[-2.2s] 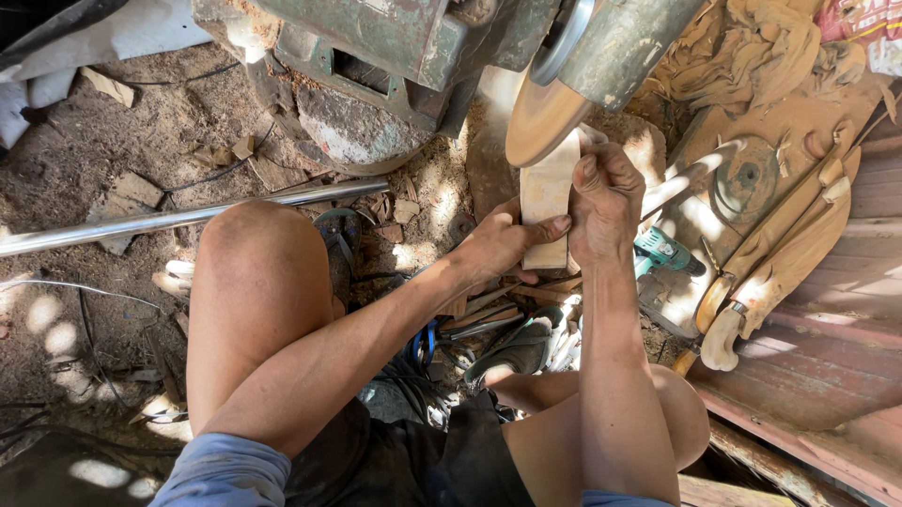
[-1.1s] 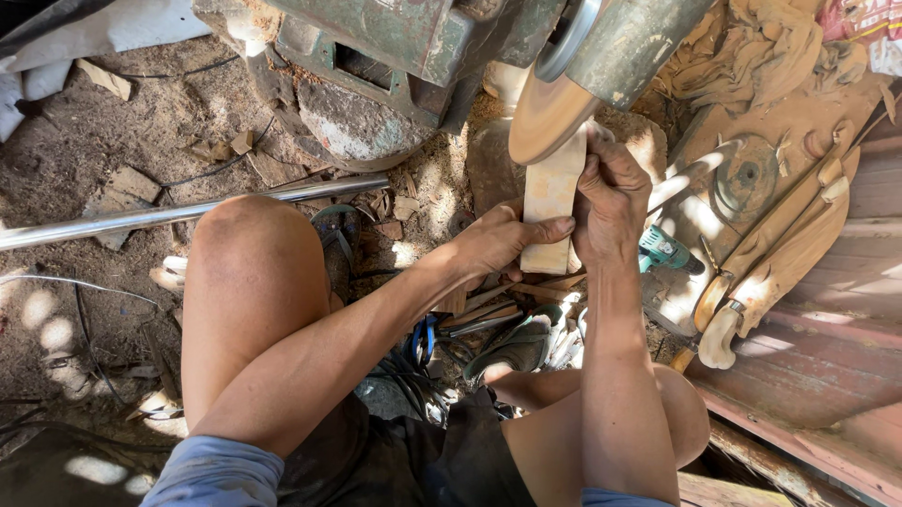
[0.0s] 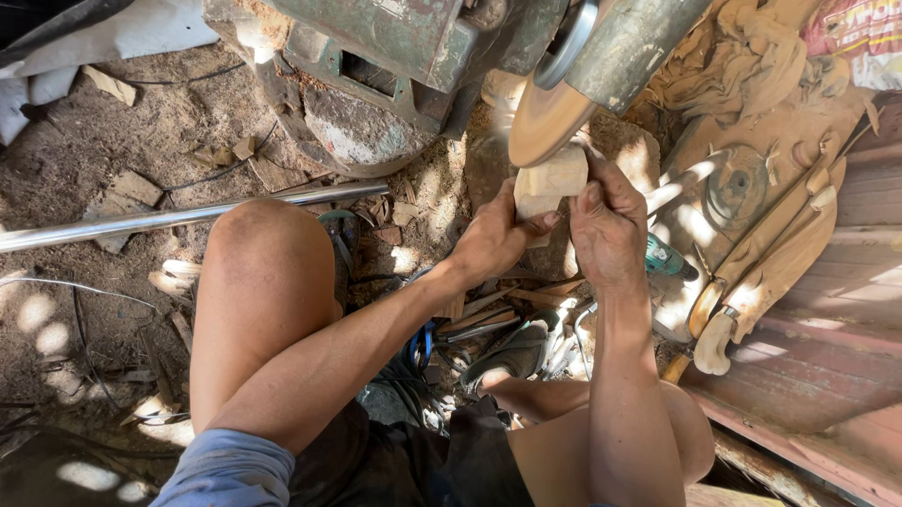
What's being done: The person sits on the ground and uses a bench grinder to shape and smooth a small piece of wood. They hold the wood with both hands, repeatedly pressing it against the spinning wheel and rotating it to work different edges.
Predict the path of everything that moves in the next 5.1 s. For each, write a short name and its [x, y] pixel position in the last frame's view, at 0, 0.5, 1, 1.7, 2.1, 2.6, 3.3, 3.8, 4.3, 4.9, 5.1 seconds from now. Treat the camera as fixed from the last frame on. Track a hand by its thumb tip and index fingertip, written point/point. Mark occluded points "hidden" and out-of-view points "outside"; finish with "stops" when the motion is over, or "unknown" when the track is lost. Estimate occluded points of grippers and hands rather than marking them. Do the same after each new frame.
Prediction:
pale curved wooden handle blank: [548, 183] [546, 201] [545, 204] [541, 203] [544, 201] [560, 202] [573, 223] [571, 224] [573, 192] [563, 171] [562, 176]
left hand: [554, 217]/[530, 189] [567, 221]/[561, 217] [562, 219]/[555, 255] [555, 198]/[557, 231] [560, 213]/[552, 245] [565, 237]/[548, 240] [578, 258]/[569, 275] [577, 255]/[575, 276] [566, 237]/[543, 195] [568, 211]/[551, 155] [573, 214]/[557, 165]
right hand: [593, 187]/[577, 152] [584, 175]/[573, 143] [578, 167]/[575, 144] [582, 160]/[584, 140] [577, 163]/[578, 137] [612, 187]/[596, 159] [591, 229]/[610, 159] [591, 228]/[608, 159] [582, 228]/[617, 153] [604, 191]/[594, 135] [598, 184]/[593, 138]

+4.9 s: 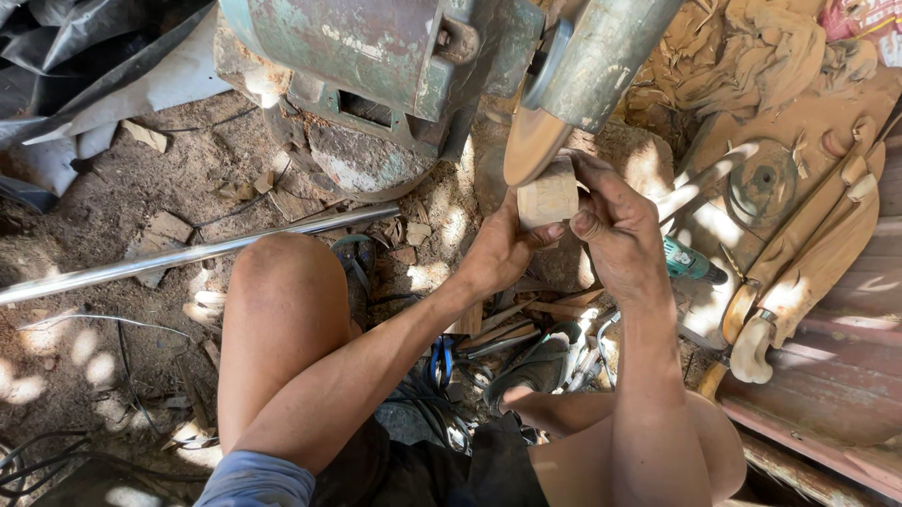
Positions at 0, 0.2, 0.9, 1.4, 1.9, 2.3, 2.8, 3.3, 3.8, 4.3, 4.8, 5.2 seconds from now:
pale curved wooden handle blank: [547, 196] [546, 200] [539, 219] [532, 221] [527, 220] [524, 215] [515, 213] [527, 217] [536, 207] [523, 198] [518, 192] [514, 196]
left hand: [560, 233]/[540, 178] [563, 236]/[547, 188] [559, 242]/[556, 239] [547, 235]/[535, 259] [539, 228]/[519, 248] [531, 223]/[511, 240] [521, 220]/[518, 247] [523, 238]/[506, 247] [524, 245]/[486, 217] [527, 214]/[519, 233] [531, 198]/[502, 237] [521, 203]/[493, 240]
right hand: [579, 216]/[569, 160] [574, 209]/[568, 163] [569, 188]/[557, 165] [562, 187]/[563, 169] [563, 182]/[566, 170] [562, 181]/[567, 173] [555, 186]/[561, 183] [557, 203]/[550, 191] [574, 210]/[572, 171] [549, 185]/[562, 135] [549, 176]/[565, 135] [546, 180]/[564, 143]

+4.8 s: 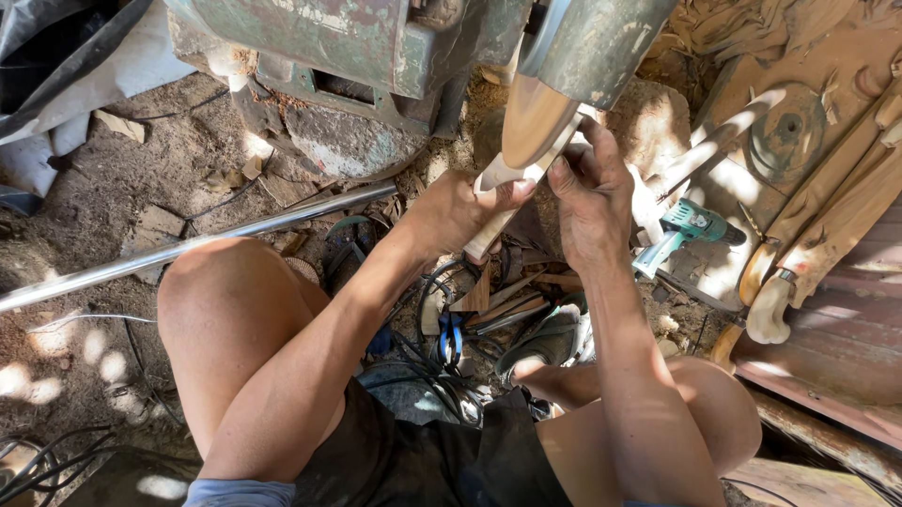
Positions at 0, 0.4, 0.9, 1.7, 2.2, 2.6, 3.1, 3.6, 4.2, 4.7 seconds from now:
pale curved wooden handle blank: [519, 180] [515, 184] [531, 183] [557, 174] [571, 182] [553, 179] [547, 189] [541, 210] [518, 209] [545, 196]
left hand: [532, 188]/[503, 228] [523, 193]/[493, 232] [539, 198]/[529, 206] [571, 205]/[554, 153] [557, 206]/[547, 155] [545, 196]/[545, 149] [567, 208]/[542, 182] [557, 221]/[558, 232] [526, 207]/[518, 246] [523, 235]/[491, 214]
right hand: [553, 162]/[571, 113] [549, 166]/[570, 121] [554, 162]/[573, 109] [582, 161]/[587, 120] [605, 195]/[609, 149] [591, 182]/[584, 155] [581, 174]/[565, 153] [570, 179]/[565, 154] [558, 172]/[580, 163] [595, 188]/[583, 163]

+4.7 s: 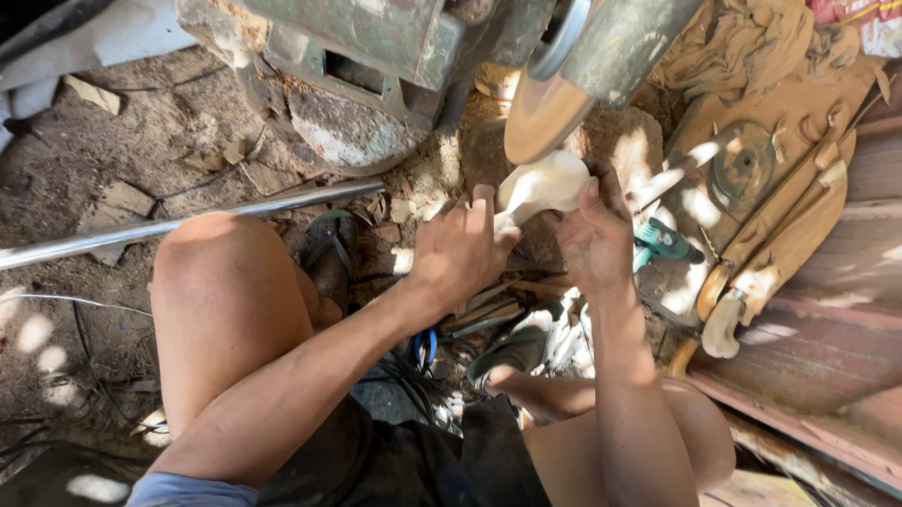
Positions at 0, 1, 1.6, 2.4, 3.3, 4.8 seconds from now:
pale curved wooden handle blank: [541, 189] [557, 194] [560, 175] [538, 171] [536, 192] [566, 231]
left hand: [518, 226]/[485, 205] [554, 264]/[512, 217] [547, 235]/[523, 209] [549, 196]/[538, 185] [541, 239]/[533, 224] [516, 273]/[520, 233]
right hand: [592, 181]/[579, 159] [625, 181]/[605, 160] [591, 197]/[599, 134] [564, 151]/[564, 109] [550, 188]/[544, 172] [661, 224]/[608, 199]

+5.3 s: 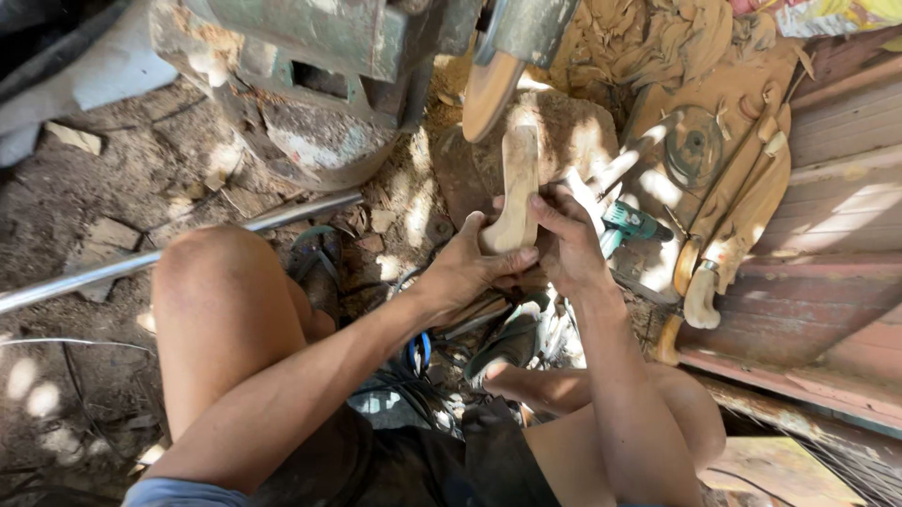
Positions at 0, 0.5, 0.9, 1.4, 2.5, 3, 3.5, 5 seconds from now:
pale curved wooden handle blank: [517, 194] [504, 162] [497, 159] [489, 165] [481, 189] [486, 171] [488, 165] [500, 175]
left hand: [529, 249]/[510, 222] [523, 218]/[490, 179] [510, 191]/[484, 158] [499, 195]/[457, 163] [486, 241]/[449, 197] [503, 200]/[468, 168] [507, 184]/[463, 157] [510, 231]/[485, 201]
right hand: [542, 197]/[523, 191] [555, 114]/[545, 99] [552, 93]/[516, 98] [544, 104]/[510, 102] [530, 131]/[497, 127] [542, 104]/[508, 105] [522, 99]/[504, 102] [554, 128]/[526, 118]

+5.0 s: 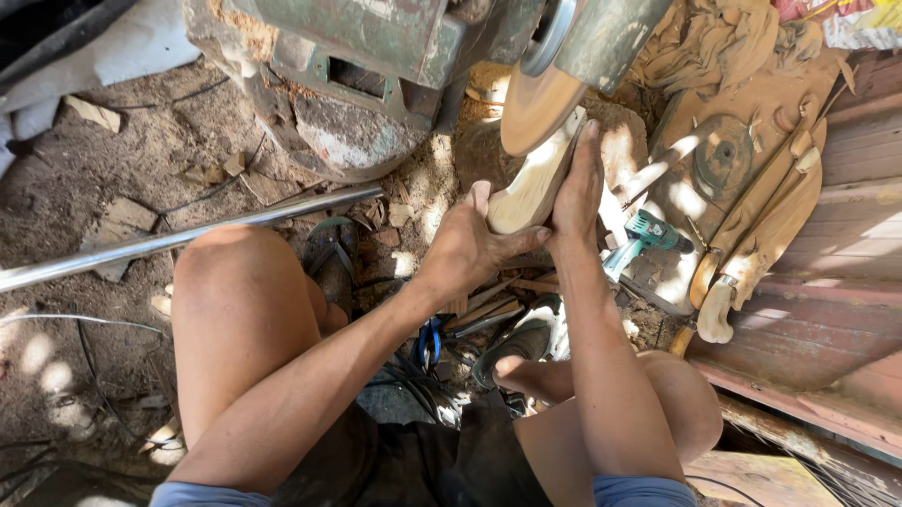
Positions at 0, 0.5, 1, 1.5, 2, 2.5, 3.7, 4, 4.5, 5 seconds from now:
pale curved wooden handle blank: [534, 180] [524, 174] [518, 179] [506, 189] [505, 201] [538, 200] [515, 187] [510, 191] [504, 197] [505, 204]
left hand: [546, 242]/[517, 206] [553, 198]/[496, 151] [542, 208]/[488, 158] [526, 226]/[474, 178] [519, 253]/[466, 200] [514, 256]/[479, 210] [537, 221]/[492, 171] [531, 231]/[479, 176] [521, 244]/[477, 189] [514, 262]/[471, 211]
right hand: [594, 135]/[562, 121] [588, 110]/[559, 99] [582, 115]/[553, 103] [571, 127]/[530, 117] [564, 153]/[535, 134] [599, 163]/[559, 145] [579, 130]/[551, 117] [575, 133]/[542, 121] [564, 138]/[535, 122] [560, 159]/[545, 137]

